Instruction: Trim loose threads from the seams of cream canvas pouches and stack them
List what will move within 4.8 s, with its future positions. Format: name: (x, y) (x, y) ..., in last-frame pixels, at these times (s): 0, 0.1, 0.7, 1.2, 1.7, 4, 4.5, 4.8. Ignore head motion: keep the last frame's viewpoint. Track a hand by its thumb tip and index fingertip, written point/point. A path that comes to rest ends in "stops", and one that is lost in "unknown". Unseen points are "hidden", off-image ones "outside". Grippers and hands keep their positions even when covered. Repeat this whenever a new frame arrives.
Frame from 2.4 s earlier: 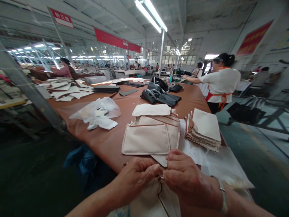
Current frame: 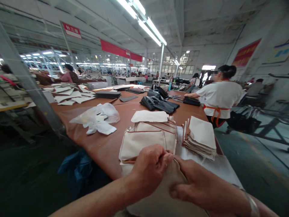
cream canvas pouch: (165, 193) (162, 192) (202, 143) (203, 128) (203, 129) (207, 131) stops
cream canvas pouch: (141, 142) (141, 142) (141, 142) (148, 134) (150, 134) (196, 177) (161, 187) (165, 187)
left hand: (172, 153)/(162, 166) (173, 148)/(168, 165) (129, 153)/(128, 155) (150, 136)/(151, 130) (151, 137)/(153, 135) (159, 171)/(156, 180) (163, 182)/(157, 188) (161, 182)/(158, 189)
right hand: (174, 183)/(166, 167) (177, 175)/(170, 175) (219, 133)/(213, 131) (202, 141)/(195, 137) (202, 145)/(195, 139) (167, 171)/(166, 178) (165, 169)/(166, 183) (161, 183)/(164, 185)

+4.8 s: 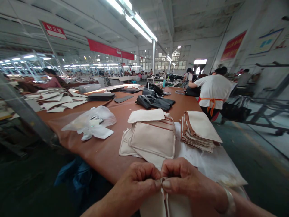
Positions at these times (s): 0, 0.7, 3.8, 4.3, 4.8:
cream canvas pouch: (164, 203) (163, 203) hidden hidden (151, 191)
left hand: (162, 186)/(160, 193) (156, 185)/(155, 192) (95, 134)/(93, 152) (155, 167)/(150, 161) unknown
right hand: (162, 188)/(165, 188) (164, 183)/(164, 184) unknown

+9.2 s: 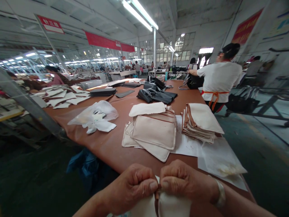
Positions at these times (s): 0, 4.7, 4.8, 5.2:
cream canvas pouch: (160, 204) (203, 117) stops
cream canvas pouch: (154, 131) (141, 177) (138, 193) (130, 207)
left hand: (160, 185)/(148, 199) (154, 165)/(149, 167) (154, 174)/(148, 172) (147, 183)/(147, 184)

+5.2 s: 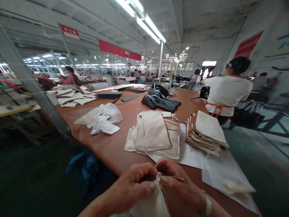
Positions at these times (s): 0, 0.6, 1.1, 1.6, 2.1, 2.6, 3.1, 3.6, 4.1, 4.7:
cream canvas pouch: (151, 202) (161, 197) (162, 196) (167, 196) (169, 196) (169, 195) (170, 197) (169, 195) (168, 200) (163, 201)
left hand: (158, 186)/(157, 187) (162, 180)/(159, 186) (165, 179)/(159, 179) (155, 175)/(163, 179) (154, 172)/(156, 182) (156, 175)/(162, 175) (155, 174)/(157, 183) (155, 179)/(163, 178) (153, 179)/(155, 187) (152, 171)/(151, 175)
right hand: (160, 178)/(157, 174) (163, 169)/(165, 179) (165, 175)/(165, 179) (167, 174)/(164, 177) (163, 178)/(165, 181) (164, 173)/(164, 178) (163, 179)/(164, 183) (166, 175)/(166, 178) (161, 178)/(161, 185) (167, 185)/(166, 189)

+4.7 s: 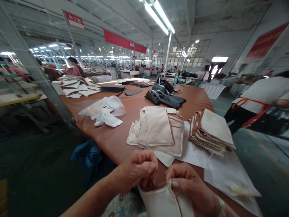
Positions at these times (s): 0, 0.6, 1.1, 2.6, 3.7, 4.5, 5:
cream canvas pouch: (166, 201) (172, 199) (170, 203) (166, 202) (166, 210) (174, 210) (176, 206)
left hand: (156, 168)/(154, 173) (160, 183)/(166, 180) (158, 179)/(160, 191) (172, 187)/(165, 184) (173, 186)/(165, 191) (174, 189)/(163, 193) (177, 183)/(162, 191)
right hand: (171, 185)/(170, 189) (170, 175)/(169, 181) (166, 186)/(169, 194) (166, 179)/(169, 184) (172, 185)/(182, 197) (174, 185)/(178, 194) (177, 179)/(182, 188)

